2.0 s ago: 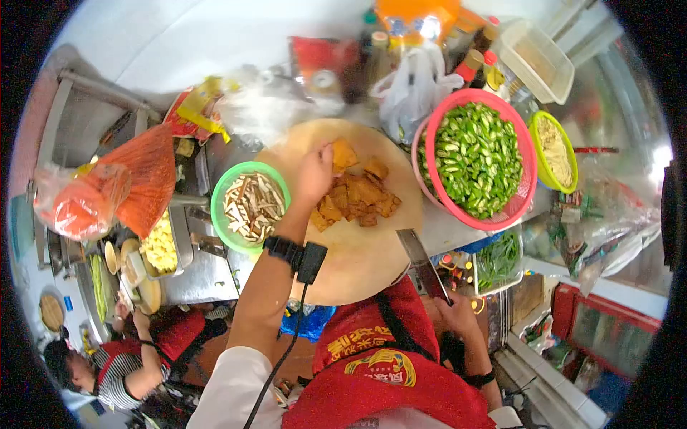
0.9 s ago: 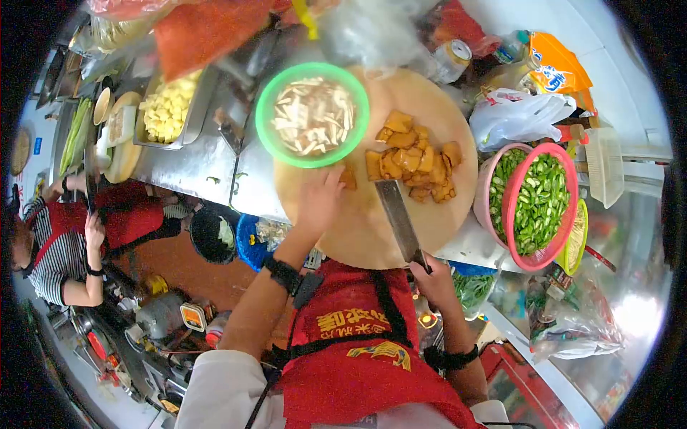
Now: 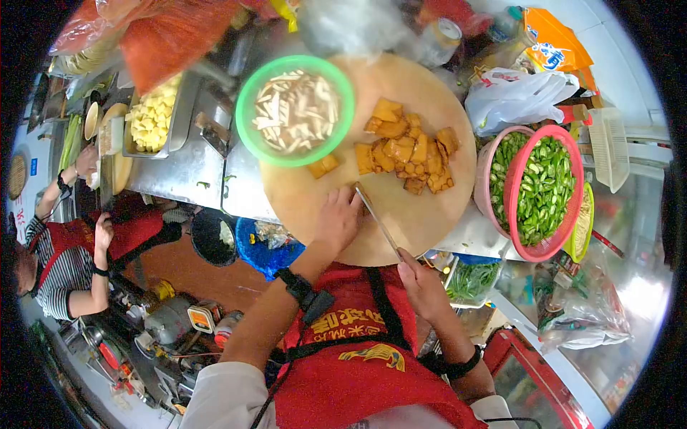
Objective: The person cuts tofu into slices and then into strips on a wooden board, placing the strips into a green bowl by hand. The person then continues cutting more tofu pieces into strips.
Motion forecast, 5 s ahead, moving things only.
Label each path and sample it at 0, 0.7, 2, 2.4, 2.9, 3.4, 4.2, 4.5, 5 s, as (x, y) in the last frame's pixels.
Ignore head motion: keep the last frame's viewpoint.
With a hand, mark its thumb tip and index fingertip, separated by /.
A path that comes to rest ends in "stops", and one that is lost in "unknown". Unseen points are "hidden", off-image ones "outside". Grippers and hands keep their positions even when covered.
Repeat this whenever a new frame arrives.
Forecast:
steel cleaver: (380, 225) (377, 213) (379, 227) (377, 231) (369, 225) (367, 222) (361, 223) (363, 229) (356, 226)
brown tofu piece: (360, 204) (356, 198) (352, 203) (350, 204) (347, 204) (346, 203) (339, 202) stops
left hand: (358, 212)/(357, 198) (354, 214)/(354, 202) (352, 216)/(353, 206) (351, 218)/(352, 209) (348, 220)/(349, 209) (342, 221)/(344, 211) (336, 215)/(336, 204) stops
right hand: (401, 266)/(401, 249) (393, 250)/(391, 233) (399, 264)/(395, 251) (398, 266)/(396, 254) (386, 256)/(385, 242) (389, 253)/(387, 242) (381, 256)/(381, 245) (384, 265)/(385, 251) (375, 258)/(372, 243)

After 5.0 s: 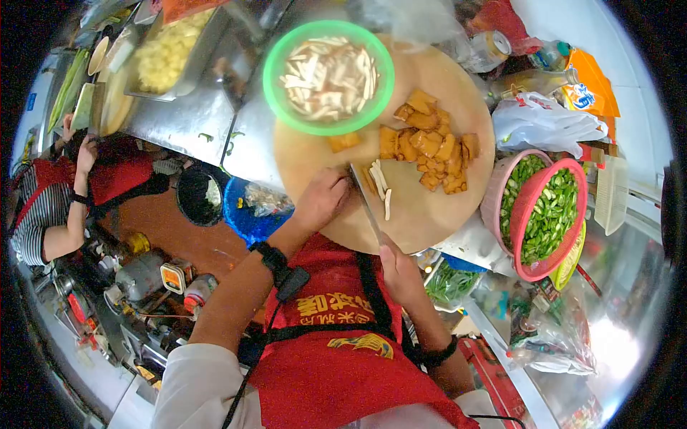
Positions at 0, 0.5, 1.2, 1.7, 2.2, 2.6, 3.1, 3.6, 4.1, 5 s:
steel cleaver: (369, 210) (369, 220) (388, 215) (382, 214) (377, 218) (371, 213) (370, 207) (371, 221) (362, 205) (364, 220)
brown tofu piece: (345, 140) (345, 140) (361, 188) (362, 187) (357, 189) (355, 189) (353, 191) (349, 191) (344, 190) (340, 191)
left hand: (345, 193)/(348, 183) (338, 156)/(327, 125) (355, 197)/(357, 184) (353, 197)/(354, 184) (354, 196)/(355, 184) (352, 198)/(353, 189) (348, 204)/(348, 195) (348, 201)/(348, 194) (344, 205)/(347, 195) (335, 203)/(339, 191)
right hand: (384, 248)/(381, 231) (397, 257)/(389, 246) (406, 257)/(399, 247) (398, 257)/(394, 243) (391, 257)/(389, 242) (387, 254)/(385, 239) (386, 250)/(382, 236) (388, 262)/(387, 245) (379, 248)/(379, 233) (383, 269)/(382, 252)

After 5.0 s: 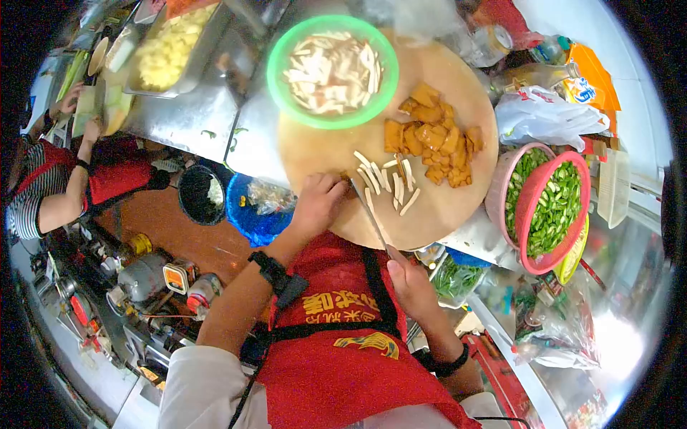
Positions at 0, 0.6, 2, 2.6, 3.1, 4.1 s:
steel cleaver: (370, 214) (365, 205) (420, 257) (415, 214) (402, 182) (448, 262)
bunch of tofu strips: (386, 181) (386, 181) (386, 181) (391, 174) (368, 121) hidden
left hand: (340, 198)/(344, 185) (340, 198)/(341, 187) (387, 194)/(387, 156) (397, 191)/(387, 158) (395, 127)/(390, 101) (442, 143)/(455, 122)
right hand: (390, 263)/(389, 247) (383, 246)/(382, 233) (442, 297)/(444, 280) (410, 257)/(407, 260) (401, 240)/(395, 245) (436, 302)/(436, 306)

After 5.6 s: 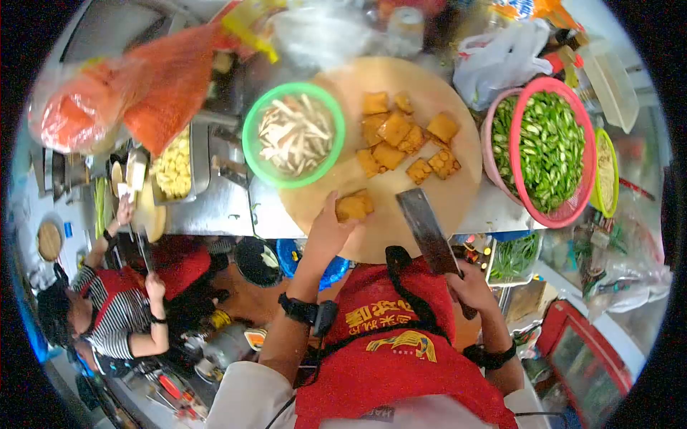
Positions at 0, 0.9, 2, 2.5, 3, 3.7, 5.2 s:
steel cleaver: (429, 235) (398, 214) (385, 214) (380, 210) (391, 221) (383, 217) (392, 220)
stack of brown tofu pieces: (354, 206) (366, 203) (368, 203) (365, 202) (362, 201) (358, 205) (347, 210)
left hand: (350, 219)/(338, 194) (370, 212)/(361, 192) (368, 209)/(365, 201) (367, 212)/(363, 204) (366, 214)/(363, 205) (363, 221)/(361, 210) (327, 211)/(316, 199)
right hand: (447, 277)/(443, 265) (422, 255)/(419, 235) (406, 247)/(408, 237) (400, 238)/(402, 231) (415, 255)/(413, 243) (407, 246)/(404, 236) (421, 248)/(418, 243)

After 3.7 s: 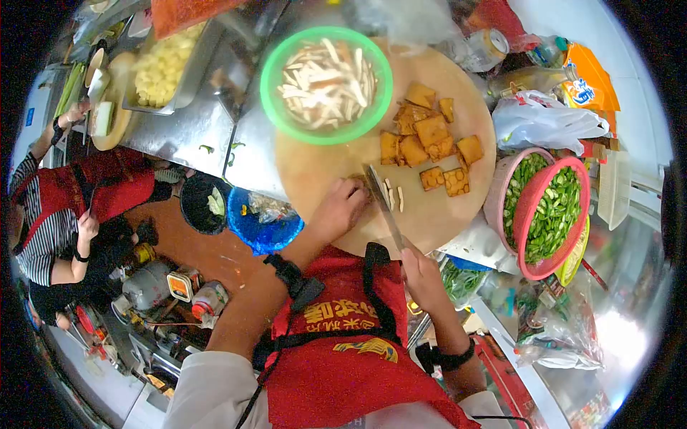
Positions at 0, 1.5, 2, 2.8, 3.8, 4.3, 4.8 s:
small brown tofu piece: hidden (334, 173) (339, 163) (339, 163) (365, 188) stops
left hand: (360, 206)/(364, 195) (330, 183)/(325, 165) (361, 196)/(363, 183) (362, 195)/(362, 187) (355, 200)/(353, 186) (351, 199)/(357, 191) (357, 203)/(356, 190)
right hand: (406, 251)/(399, 238) (414, 256)/(407, 249) (418, 258)/(410, 252) (407, 259)/(402, 243) (423, 254)/(412, 244) (408, 245)/(404, 231) (407, 249)/(402, 236)

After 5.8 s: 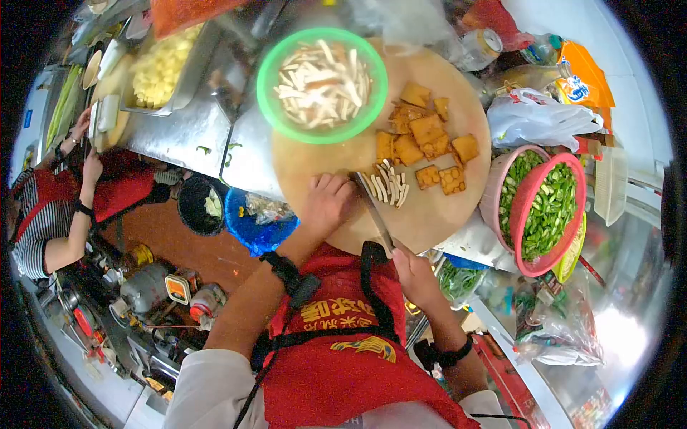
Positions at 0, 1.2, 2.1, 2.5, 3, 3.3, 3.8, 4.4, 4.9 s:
steel cleaver: (377, 216) (436, 236) (412, 168) (460, 259) (449, 283) stops
bunch of tofu strips: (386, 186) (386, 186) (359, 101) hidden hidden hidden hidden hidden hidden
brown tofu square: (415, 94) (415, 94) (415, 94) (415, 94) (423, 98) (425, 100) stops
left hand: (348, 199)/(349, 188) (377, 205)/(364, 173) (364, 99)/(363, 75) (433, 151)/(441, 132) (434, 148)/(448, 130) (431, 116)/(429, 103) (443, 150)/(458, 141) (454, 166)/(470, 144) (447, 185)/(457, 163)
right hand: (399, 253)/(394, 241) (442, 277)/(441, 278) (419, 228)/(418, 231) (459, 302)/(457, 304) (438, 323)/(435, 326) (440, 319)/(437, 320) stops

